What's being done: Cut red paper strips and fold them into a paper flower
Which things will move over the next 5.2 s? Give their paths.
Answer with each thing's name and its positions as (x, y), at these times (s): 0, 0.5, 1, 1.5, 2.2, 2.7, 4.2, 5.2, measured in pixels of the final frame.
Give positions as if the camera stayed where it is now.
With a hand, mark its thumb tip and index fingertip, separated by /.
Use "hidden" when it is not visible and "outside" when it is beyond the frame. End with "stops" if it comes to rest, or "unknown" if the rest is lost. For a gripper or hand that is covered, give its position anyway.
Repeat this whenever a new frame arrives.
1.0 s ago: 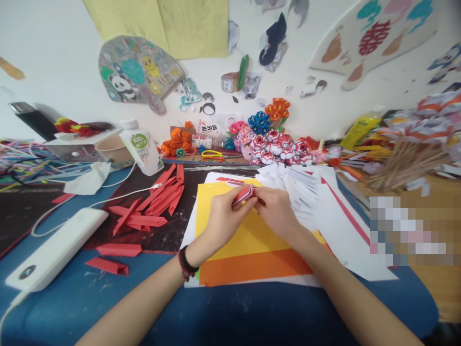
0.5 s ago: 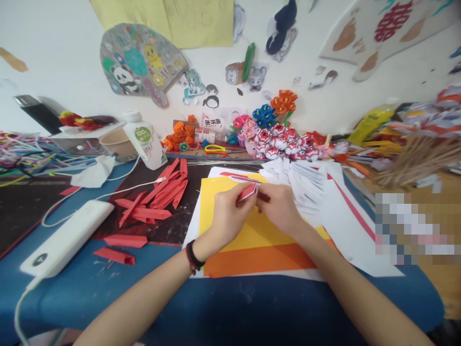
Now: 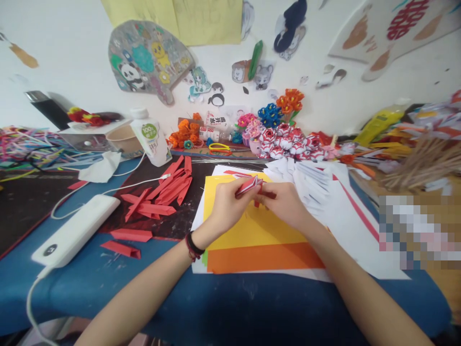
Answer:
bunch of folded red and white paper petals: (251, 186) (256, 181) (260, 174) (260, 188) (257, 194) (257, 190) stops
left hand: (258, 186)/(254, 195) (251, 176)/(251, 180) (245, 172)/(245, 180) (258, 196)/(256, 195) (250, 194)/(247, 200) (246, 190)/(247, 199) (252, 194)/(250, 202) (249, 195)/(245, 191)
right hand: (253, 195)/(256, 205) (254, 189)/(258, 199) (266, 179)/(263, 188) (258, 189)/(255, 194) (257, 190)/(256, 198) (258, 191)/(249, 185) (252, 191)/(253, 184) (257, 187)/(258, 180)

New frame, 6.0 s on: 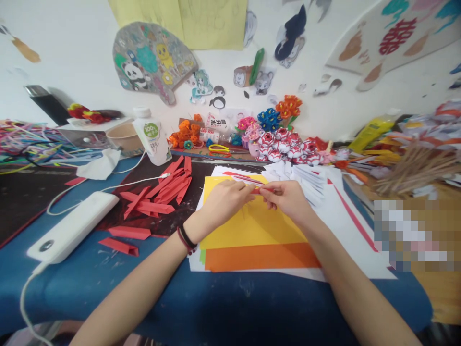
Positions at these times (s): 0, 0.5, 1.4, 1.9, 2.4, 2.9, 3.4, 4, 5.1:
bunch of folded red and white paper petals: (259, 190) (265, 172) (257, 173) (258, 173) (264, 167) (265, 166) (261, 171) stops
folded red and white paper petal: (236, 175) (236, 175) (239, 174) (241, 173) (248, 172) (251, 174) (252, 178) hidden hidden
left hand: (251, 194)/(250, 186) (237, 177)/(239, 171) (240, 170)/(240, 173) (239, 170)/(239, 174) (246, 169)/(244, 170) (253, 171)/(253, 171) (253, 176)/(253, 179) (257, 184)/(256, 179) (252, 187)/(250, 187)
right hand: (260, 188)/(259, 192) (275, 175)/(272, 176) (268, 176)/(265, 175) (268, 175)/(264, 175) (275, 172)/(269, 173) (275, 172)/(269, 172) (270, 174)/(266, 175) (269, 175)/(265, 175) (272, 174)/(269, 174)

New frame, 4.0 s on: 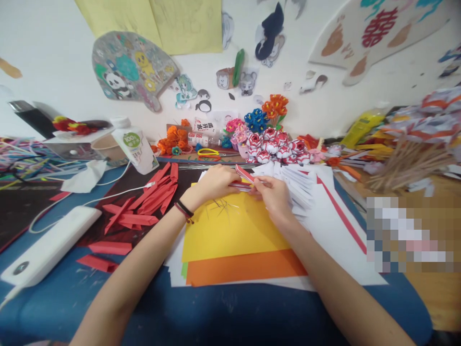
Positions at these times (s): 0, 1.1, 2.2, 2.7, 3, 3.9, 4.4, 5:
folded red and white paper petal: (241, 187) (242, 190) hidden (236, 194) (232, 199) (242, 195) (240, 187) (235, 186)
left hand: (242, 189)/(242, 184) (237, 192)/(236, 192) unknown

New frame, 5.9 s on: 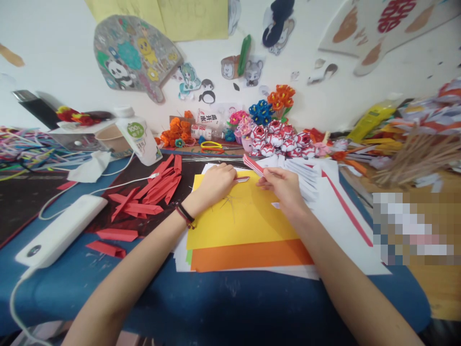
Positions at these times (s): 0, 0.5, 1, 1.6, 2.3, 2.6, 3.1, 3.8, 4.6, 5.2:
bunch of folded red and white paper petals: (254, 166) (252, 172) (250, 180) (250, 182) (253, 181) (254, 180) (253, 172) (256, 169) (255, 169) (258, 172)
folded red and white paper petal: (241, 180) (237, 163) hidden hidden hidden hidden hidden hidden hidden hidden
left hand: (237, 180)/(232, 180) (232, 164)/(228, 165) (240, 179)/(239, 182) (241, 182)/(239, 184) (245, 188)/(245, 186) (245, 188)/(251, 182) (243, 181)/(248, 176) (248, 181)/(247, 178) (246, 181)/(250, 177) (248, 186)/(251, 185)
right hand: (261, 169)/(262, 171) (260, 178)/(260, 179) (246, 184)/(248, 189) (246, 186)/(247, 190) (250, 185)/(248, 187) (251, 182)/(251, 187) (255, 171)/(250, 178) (250, 173)/(250, 178) (254, 171)/(246, 169) (256, 172)/(251, 175)

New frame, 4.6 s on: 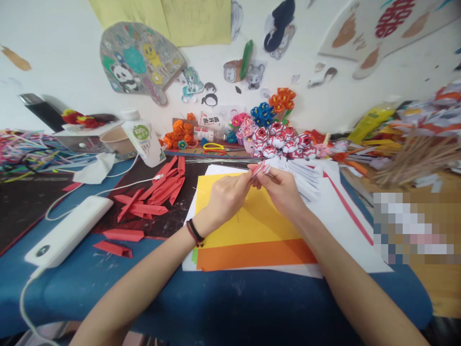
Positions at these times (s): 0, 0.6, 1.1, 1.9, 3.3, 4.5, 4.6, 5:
bunch of folded red and white paper petals: (259, 170) (262, 173) (262, 174) (255, 173) (253, 171) (252, 174) (252, 174) (243, 172)
left hand: (251, 182)/(254, 178) (252, 187)/(255, 185) (253, 188)/(254, 188) (241, 184)/(249, 175) (237, 181)/(240, 181) (246, 177)/(245, 189) (246, 177)/(244, 188) (238, 172)/(237, 175)
right hand: (259, 172)/(250, 170) (260, 173)/(255, 176) (261, 172)/(254, 175) (253, 167)/(251, 172) (245, 170)/(244, 171) (250, 175)/(248, 173) (249, 176)/(248, 174) (246, 173)/(244, 169)

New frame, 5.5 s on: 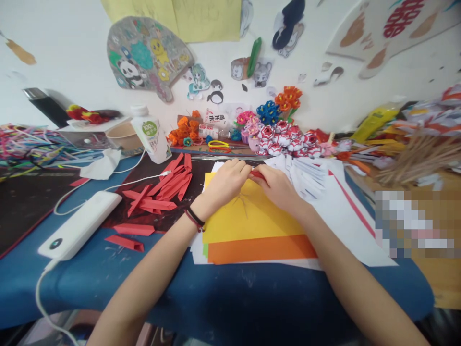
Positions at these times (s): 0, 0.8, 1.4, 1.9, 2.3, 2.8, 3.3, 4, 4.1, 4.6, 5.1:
left hand: (249, 173)/(245, 177) (246, 175)/(243, 179) (248, 175)/(244, 177) (247, 173)/(242, 176) (249, 177)/(244, 178) (245, 173)/(240, 174) (248, 175)/(246, 175) (246, 168)/(247, 173) (247, 170)/(248, 171) (248, 178)/(253, 167) (244, 174)/(249, 168)
right hand: (252, 176)/(253, 179) (251, 177)/(247, 181) (254, 176)/(250, 179) (252, 173)/(251, 181) (253, 177)/(252, 185) (251, 177)/(248, 170) (252, 178)/(250, 182) (254, 177)/(252, 179) (255, 176)/(253, 177) stops

